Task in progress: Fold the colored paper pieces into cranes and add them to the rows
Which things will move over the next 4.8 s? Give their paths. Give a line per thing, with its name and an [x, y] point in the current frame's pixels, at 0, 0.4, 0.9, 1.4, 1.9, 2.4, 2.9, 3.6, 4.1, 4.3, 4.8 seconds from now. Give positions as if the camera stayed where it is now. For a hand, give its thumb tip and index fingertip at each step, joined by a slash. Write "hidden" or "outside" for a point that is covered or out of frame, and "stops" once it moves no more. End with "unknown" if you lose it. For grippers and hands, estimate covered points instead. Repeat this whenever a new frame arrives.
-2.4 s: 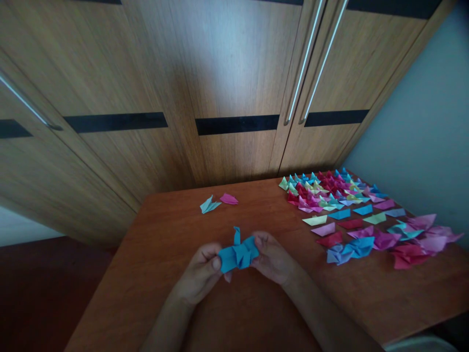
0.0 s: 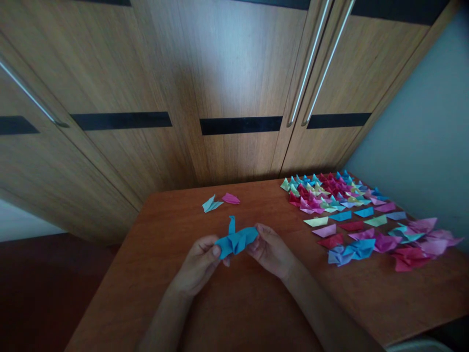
blue paper crane: [237, 242] [241, 238] [244, 236] [300, 264] [405, 283] [387, 265] [385, 265] [389, 269] stops
pink paper crane: [231, 198] [231, 198] [231, 198] [231, 198] [231, 198] [231, 198] [231, 198] [231, 198] [228, 198] [228, 201] [239, 225]
left hand: [219, 247]/[222, 259] [229, 244]/[227, 259] [239, 247]/[238, 258] [241, 249]/[243, 256] [243, 249]/[244, 256] [242, 248]/[244, 255] [242, 249]/[243, 255] [243, 250]/[245, 256] [226, 234]/[227, 230] [227, 234]/[228, 230] [231, 238]/[229, 225]
right hand: [258, 226]/[259, 236] [262, 219]/[261, 230] [252, 244]/[249, 241] [314, 278]/[312, 273] [413, 299]/[419, 293] [397, 277]/[399, 271] [394, 276]/[397, 271] [325, 271]/[321, 260] [229, 206]/[229, 196] [230, 206]/[228, 202] [244, 230]/[240, 219]

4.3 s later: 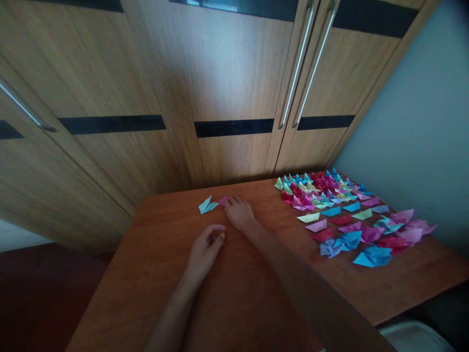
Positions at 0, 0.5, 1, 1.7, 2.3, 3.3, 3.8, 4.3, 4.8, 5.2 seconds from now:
pink paper crane: [224, 201] [236, 225] [231, 230] [236, 233] [237, 236] [235, 237] [236, 235] [235, 243] stops
left hand: [224, 234]/[225, 230] [228, 238]/[226, 225] [233, 238]/[233, 224] [237, 241]/[237, 225] [234, 242]/[235, 225] [234, 250]/[238, 226] [233, 243]/[240, 226] [231, 246]/[232, 256] [229, 245]/[229, 255] [226, 245]/[224, 260]
right hand: [226, 207]/[224, 203] [240, 229]/[236, 218] [239, 236]/[230, 229] [242, 234]/[234, 233] [243, 234]/[235, 231] [243, 235]/[235, 230] [243, 234]/[235, 231] [240, 243]/[238, 250] [247, 236]/[248, 247] [251, 234]/[254, 250]

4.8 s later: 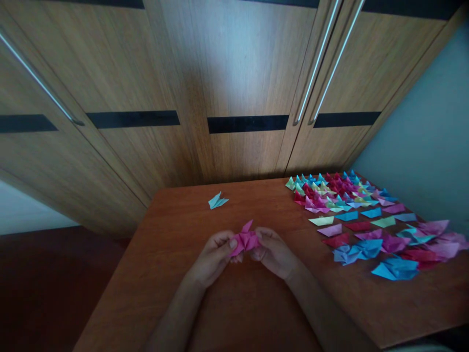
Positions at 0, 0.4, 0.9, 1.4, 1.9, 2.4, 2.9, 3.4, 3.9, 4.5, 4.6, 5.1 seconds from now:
pink paper crane: [245, 241] [246, 242] [248, 244] [250, 237] [242, 228] [243, 229] [250, 236] [241, 242] [243, 246] [244, 231] [242, 230] [246, 243]
left hand: [237, 241]/[236, 251] [234, 241]/[232, 256] [230, 246]/[233, 259] [224, 239]/[227, 255] [230, 232]/[230, 243] [240, 236]/[243, 235] [245, 244]/[246, 248] [227, 241]/[228, 248] [238, 246]/[240, 253] [230, 234]/[231, 233] [230, 238]/[231, 233] [240, 241]/[234, 253]
right hand: [255, 234]/[255, 244] [260, 232]/[262, 248] [265, 229]/[267, 248] [272, 222]/[271, 243] [256, 227]/[251, 231] [252, 227]/[249, 225] [257, 225]/[253, 224] [255, 237]/[251, 230] [255, 246]/[250, 251] [251, 234]/[250, 238] [251, 235]/[248, 237] [251, 238]/[255, 247]

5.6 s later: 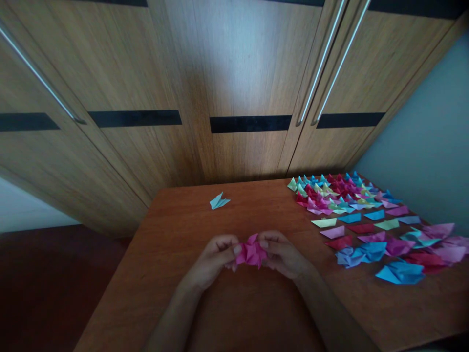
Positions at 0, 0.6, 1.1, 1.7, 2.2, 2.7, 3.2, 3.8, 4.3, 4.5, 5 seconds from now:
pink paper crane: [251, 252] [251, 249] [249, 236] [247, 241] [247, 242] [245, 239] [246, 238] [247, 243] [246, 242] [254, 240] [383, 296]
left hand: [242, 248]/[237, 261] [241, 246]/[236, 261] [236, 234]/[233, 248] [234, 235]/[230, 251] [234, 232]/[229, 251] [233, 230]/[229, 249] [234, 231]/[237, 235] [238, 233]/[239, 243] [231, 225]/[235, 232] [232, 226]/[236, 233] [241, 235]/[243, 240]
right hand: [260, 243]/[265, 255] [261, 240]/[264, 251] [261, 230]/[264, 243] [260, 231]/[262, 247] [259, 231]/[264, 248] [260, 229]/[263, 246] [261, 228]/[266, 242] [259, 233]/[255, 228] [255, 237]/[252, 238] [265, 240]/[263, 241] [393, 314]/[401, 309]

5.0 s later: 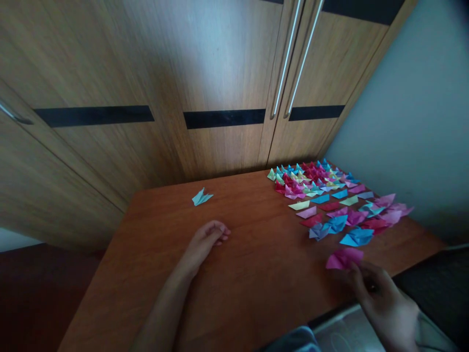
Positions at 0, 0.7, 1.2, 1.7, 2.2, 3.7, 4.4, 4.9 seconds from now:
pink paper crane: [344, 259] [339, 243] stops
pale mint paper crane: [201, 198] [201, 198] [201, 198] [201, 198] [201, 199] [229, 222] stops
left hand: [224, 227]/[227, 231] [226, 227]/[228, 232] [225, 227]/[228, 232] [223, 226]/[225, 229] [200, 204]/[197, 197] [223, 224]/[225, 224] [224, 223]/[226, 226] [219, 224]/[221, 230]
right hand: [352, 272]/[359, 267] [345, 251]/[351, 249] [347, 249]/[354, 245] [337, 257]/[341, 249] [235, 237]/[230, 230] [237, 220]/[235, 218] [242, 213]/[242, 211] [243, 215]/[242, 211]

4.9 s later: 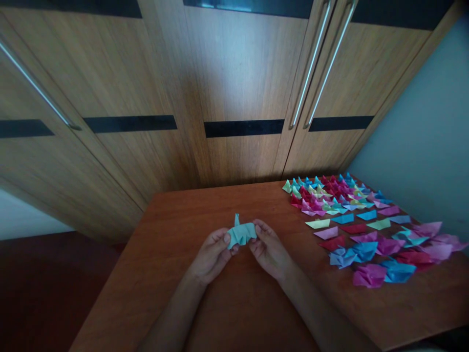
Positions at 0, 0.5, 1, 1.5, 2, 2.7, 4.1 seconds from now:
pale mint paper crane: [241, 234] [242, 236] [240, 237] [240, 233] [243, 229] [244, 232] [244, 250]
left hand: [231, 236]/[232, 242] [223, 237]/[225, 250] [216, 234]/[214, 254] [225, 229]/[226, 238] [233, 235]/[239, 235] [230, 235]/[237, 232] [238, 243]/[231, 260]
right hand: [256, 228]/[255, 223] [260, 225]/[261, 227] [263, 222]/[265, 226] [255, 229]/[252, 228] [254, 235]/[249, 232] [261, 237]/[253, 235] [252, 238]/[259, 253]

